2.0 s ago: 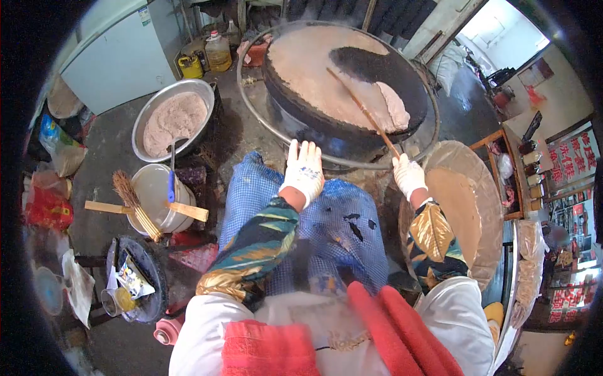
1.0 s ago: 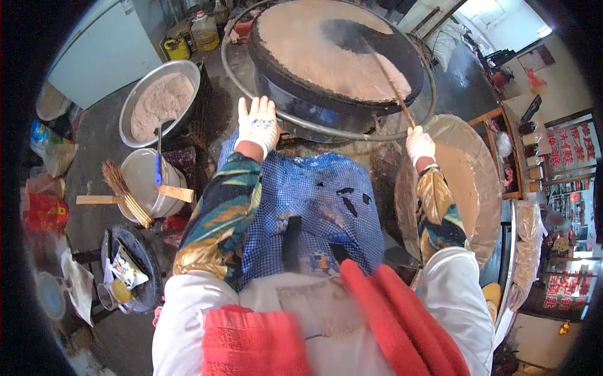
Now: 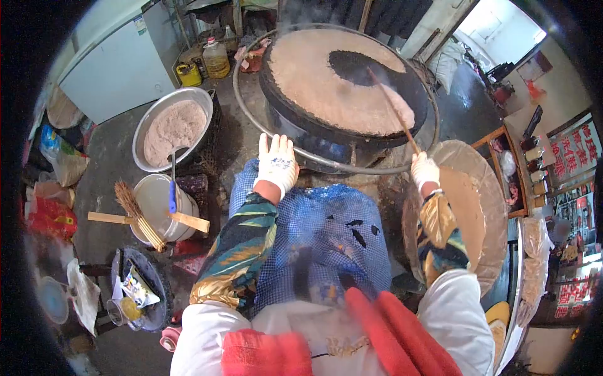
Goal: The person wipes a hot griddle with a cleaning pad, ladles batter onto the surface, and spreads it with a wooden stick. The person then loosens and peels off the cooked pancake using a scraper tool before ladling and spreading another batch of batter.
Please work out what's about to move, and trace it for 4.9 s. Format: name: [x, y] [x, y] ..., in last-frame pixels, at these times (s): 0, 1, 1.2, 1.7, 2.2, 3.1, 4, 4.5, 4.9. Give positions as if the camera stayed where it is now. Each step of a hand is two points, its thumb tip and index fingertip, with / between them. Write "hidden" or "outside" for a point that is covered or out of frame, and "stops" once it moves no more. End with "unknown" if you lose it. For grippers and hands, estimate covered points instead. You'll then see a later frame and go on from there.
thin wooden spreading stick: [394, 110] [391, 106] [402, 122] [369, 120] [399, 113] [398, 112] [392, 110] [390, 117] [377, 135]
round rotating griddle with ring rail: [339, 85] [341, 83] [347, 86] [360, 88] [360, 85] [362, 82] [357, 82] stops
left hand: [293, 164]/[288, 141] [326, 178]/[323, 155] [317, 175]/[315, 151] [299, 169]/[299, 144] [281, 160]/[279, 134] [315, 177]/[316, 152] [276, 156]/[276, 132] [315, 174]/[316, 152] [286, 156]/[286, 138]
right hand: [410, 155]/[417, 159] [408, 153]/[414, 159] [411, 156]/[417, 162] [403, 162]/[407, 167] [409, 155]/[411, 158] [408, 155]/[414, 160] [405, 157]/[410, 161] [404, 160]/[409, 164] [407, 191]/[411, 194]

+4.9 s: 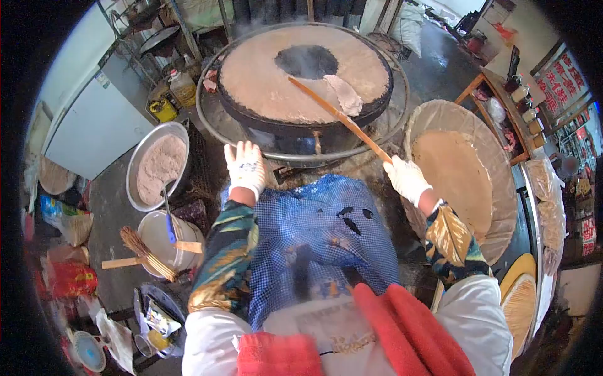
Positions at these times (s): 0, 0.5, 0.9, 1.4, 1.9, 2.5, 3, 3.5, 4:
thin wooden spreading stick: [341, 118] [327, 100] [322, 103] [327, 108] [332, 88] [328, 80] [337, 81] [336, 86] [324, 83]
round rotating griddle with ring rail: [304, 76] [305, 75] [287, 72] [279, 83] [283, 90] [278, 89] [278, 86] [284, 77] [293, 68]
left hand: [259, 163]/[254, 146] [309, 175]/[304, 151] [279, 169]/[271, 147] [253, 161]/[245, 143] [231, 154]/[229, 136] [292, 169]/[287, 152] [257, 164]/[254, 147] [226, 146]/[220, 133] [305, 174]/[296, 153]
right hand: [386, 165]/[393, 166] [372, 133]/[380, 136] [368, 132]/[376, 136] [373, 132]/[383, 134] [374, 124]/[384, 125] [364, 115]/[375, 117] [373, 117]/[383, 118] [371, 114]/[381, 117] [367, 113]/[375, 117]

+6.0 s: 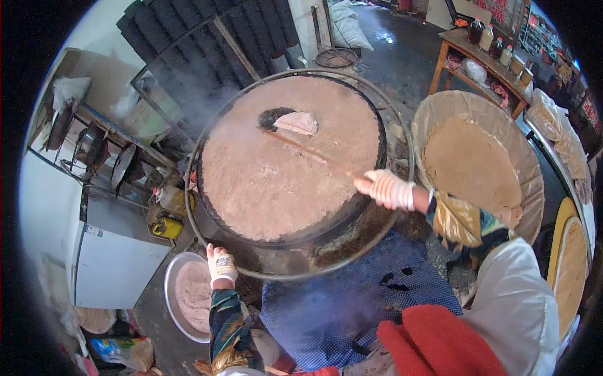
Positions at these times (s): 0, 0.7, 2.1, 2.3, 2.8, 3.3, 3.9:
thin wooden spreading stick: [318, 157] [323, 171] [336, 250] [328, 233] [297, 218] [308, 188] [307, 193]
metal ladle with blue handle: [229, 342] [229, 342] [195, 319] [227, 238] [272, 213] [190, 285] [211, 319]
left hand: [228, 257]/[231, 254] [304, 275]/[294, 272] [228, 342]/[206, 330] [260, 277]/[233, 257] [299, 224]/[301, 220] [195, 308]/[200, 304] [220, 323]/[214, 318]
right hand: [358, 179]/[365, 189] [347, 196]/[343, 184] [342, 267]/[341, 252] [345, 268]/[342, 252] [342, 259]/[334, 240] [345, 223]/[340, 209] [339, 216]/[334, 203]

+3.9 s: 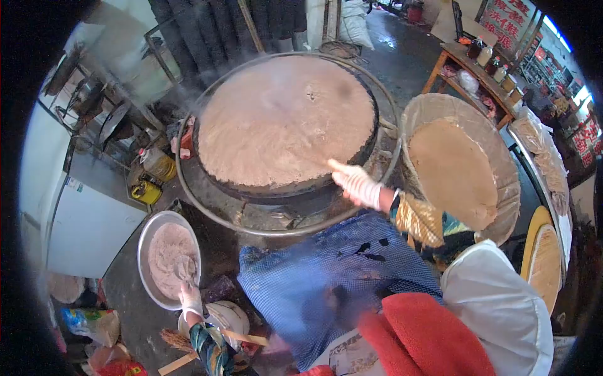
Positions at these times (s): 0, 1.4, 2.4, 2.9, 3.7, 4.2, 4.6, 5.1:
thin wooden spreading stick: [306, 150] [256, 189] [362, 124] [335, 143] [288, 178] [327, 146] [289, 159] [346, 133]
round rotating griddle with ring rail: [286, 122] [287, 123] [289, 122] [309, 119] [310, 123] [293, 126] [284, 124] [286, 125]
left hand: [196, 285]/[190, 279] [259, 243]/[255, 216] [260, 240]/[253, 226] [341, 250]/[338, 230] [274, 262]/[255, 249] [293, 231]/[277, 224] [359, 217]/[347, 207] [319, 231]/[313, 224]
right hand: [334, 174]/[329, 164] [304, 220]/[297, 205] [356, 169]/[352, 159] [360, 171]/[351, 167] [322, 225]/[317, 212] [351, 188]/[346, 181] [342, 186]/[331, 172] [394, 161]/[387, 150]

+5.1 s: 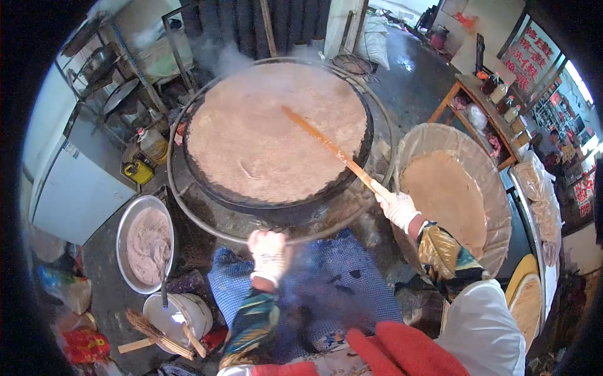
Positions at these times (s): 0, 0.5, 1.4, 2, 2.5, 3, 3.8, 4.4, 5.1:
thin wooden spreading stick: [336, 152] [346, 94] [192, 291] hidden hidden hidden hidden hidden hidden
flat wooden scraper slat: [193, 339] [193, 339] [193, 339] [186, 344] [326, 357] [309, 232] [293, 213] [366, 200] [274, 221]
left hand: [290, 248]/[284, 240] [192, 208]/[187, 198] [285, 327]/[264, 325] [280, 343]/[273, 352] [276, 308]/[273, 297] [340, 284]/[320, 253] [288, 210]/[277, 168] [365, 197]/[368, 158] [274, 216]/[257, 173]
right hand: [380, 190]/[375, 177] [369, 129]/[371, 116] [279, 333]/[273, 317] [197, 354]/[190, 343] [377, 361]/[365, 363] [373, 322]/[369, 309] [338, 277]/[331, 259] [374, 276]/[375, 262] [334, 287]/[329, 262]

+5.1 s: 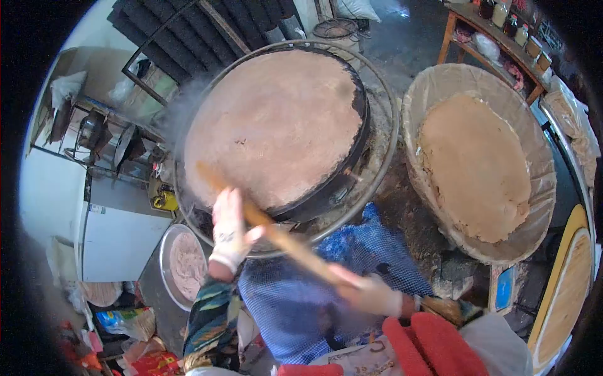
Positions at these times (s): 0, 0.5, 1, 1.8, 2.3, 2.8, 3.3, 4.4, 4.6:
flat wooden scraper slat: [271, 231] [307, 195] [376, 177] [378, 175] [263, 212] [244, 245] [370, 182] [359, 194] [318, 193]
left hand: [267, 228]/[238, 190] [294, 178]/[276, 140] [365, 173]/[353, 122] [371, 172]/[363, 121] [240, 225]/[219, 205] [297, 254]/[284, 244] [366, 178]/[359, 134] [350, 201]/[334, 153] [318, 197]/[301, 153]
right hand: [344, 291]/[336, 264] [345, 253]/[340, 233] [392, 276]/[397, 253] [397, 269]/[401, 247] [330, 269]/[325, 243] [314, 285]/[305, 263] [392, 268]/[390, 247] [385, 286]/[387, 267] [364, 273]/[359, 256]

